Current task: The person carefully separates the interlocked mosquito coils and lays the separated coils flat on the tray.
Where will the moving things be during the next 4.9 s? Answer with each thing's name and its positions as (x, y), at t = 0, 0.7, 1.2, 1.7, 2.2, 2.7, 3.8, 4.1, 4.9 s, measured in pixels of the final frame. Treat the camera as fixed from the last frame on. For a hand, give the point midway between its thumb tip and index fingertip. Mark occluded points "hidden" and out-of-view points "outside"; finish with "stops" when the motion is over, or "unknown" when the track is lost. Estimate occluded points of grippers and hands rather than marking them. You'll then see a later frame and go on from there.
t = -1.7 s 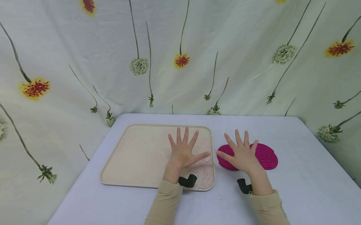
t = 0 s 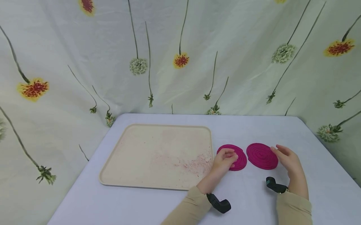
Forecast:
magenta spiral mosquito coil: (262, 156) (262, 156) (263, 157) (264, 153) (245, 140) (220, 139) (218, 139) (214, 138) (215, 144)
magenta spiral mosquito coil: (262, 156) (262, 156) (263, 157) (264, 153) (245, 140) (220, 139) (218, 139) (214, 138) (216, 144)
left hand: (228, 154) (240, 156) (240, 156) (238, 157) (224, 145) (197, 138) (206, 142) (204, 139) (205, 143)
right hand: (268, 145) (266, 146) (264, 148) (265, 146) (245, 137) (223, 141) (211, 143) (208, 139) (210, 142)

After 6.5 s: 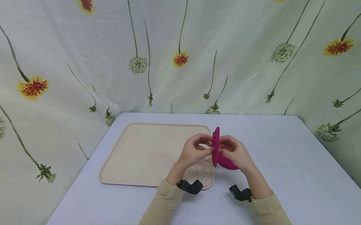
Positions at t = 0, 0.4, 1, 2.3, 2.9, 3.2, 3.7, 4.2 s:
magenta spiral mosquito coil: (215, 147) (214, 146) (214, 147) (203, 150) (200, 146) (201, 134) (205, 140) (204, 147)
magenta spiral mosquito coil: (217, 147) (218, 144) (218, 145) (223, 151) (224, 145) (224, 132) (229, 140) (228, 150)
left hand: (206, 143) (205, 142) (205, 143) (188, 142) (187, 139) (186, 129) (191, 138) (192, 144)
right hand: (211, 145) (212, 142) (212, 140) (221, 146) (223, 145) (223, 135) (226, 143) (225, 149)

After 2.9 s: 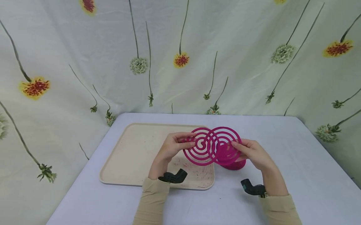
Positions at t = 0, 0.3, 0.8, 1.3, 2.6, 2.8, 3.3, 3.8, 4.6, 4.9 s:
magenta spiral mosquito coil: (200, 146) (202, 134) (206, 140) (204, 147) (208, 129) (208, 140) (208, 136) (208, 126) (204, 144) (207, 135)
magenta spiral mosquito coil: (224, 146) (224, 133) (229, 140) (229, 151) (233, 135) (231, 150) (225, 143) (228, 130) (225, 149) (225, 135)
left hand: (188, 139) (186, 129) (192, 139) (193, 144) (195, 132) (195, 142) (195, 138) (197, 129) (193, 139) (193, 132)
right hand: (223, 145) (223, 135) (227, 143) (226, 149) (229, 137) (228, 146) (222, 142) (226, 132) (225, 144) (226, 135)

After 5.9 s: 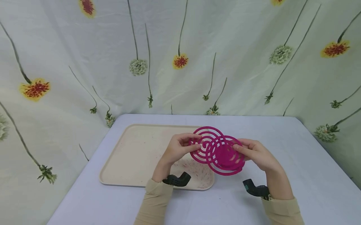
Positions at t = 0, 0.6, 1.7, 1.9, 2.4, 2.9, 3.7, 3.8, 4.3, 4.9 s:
magenta spiral mosquito coil: (206, 144) (203, 128) (203, 127) (203, 128) (200, 148) (201, 130) (202, 141) (201, 138) (201, 132) (188, 131)
magenta spiral mosquito coil: (226, 155) (225, 131) (225, 127) (225, 129) (224, 147) (226, 129) (228, 143) (227, 139) (231, 127) (222, 139)
left hand: (193, 141) (190, 130) (194, 129) (194, 131) (192, 142) (190, 128) (189, 140) (189, 138) (188, 133) (174, 131)
right hand: (225, 146) (228, 129) (223, 132) (222, 134) (220, 149) (222, 133) (226, 141) (226, 138) (230, 129) (228, 130)

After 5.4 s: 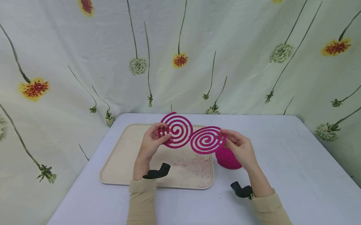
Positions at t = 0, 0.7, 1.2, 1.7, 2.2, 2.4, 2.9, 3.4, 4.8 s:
magenta spiral mosquito coil: (176, 131) (167, 134) (166, 140) stops
magenta spiral mosquito coil: (208, 140) (200, 137) (200, 144) (193, 141) stops
magenta spiral mosquito coil: (229, 157) (229, 157) (229, 157) (229, 157) (229, 157) (229, 157) (229, 157) (229, 157) (222, 141)
magenta spiral mosquito coil: (229, 157) (229, 157) (229, 157) (229, 157) (229, 157) (229, 157) (229, 157) (229, 157) (222, 141)
left hand: (161, 128) (151, 131) (151, 137) (148, 136) (152, 128) (160, 126) (194, 133) (209, 143) (199, 138)
right hand: (215, 135) (205, 138) (204, 144) (201, 142) (210, 134) (220, 130) (232, 137) (235, 140) (226, 132)

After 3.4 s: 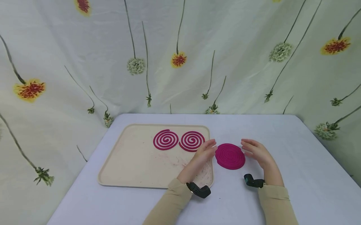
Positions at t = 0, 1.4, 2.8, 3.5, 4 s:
magenta spiral mosquito coil: (230, 156) (222, 142) (207, 139) (212, 138) (213, 137)
magenta spiral mosquito coil: (230, 156) (222, 142) (207, 139) (212, 138) (213, 137)
left hand: (209, 143) (199, 139) (196, 135) (203, 137) (204, 138)
right hand: (234, 140) (225, 132) (208, 135) stops

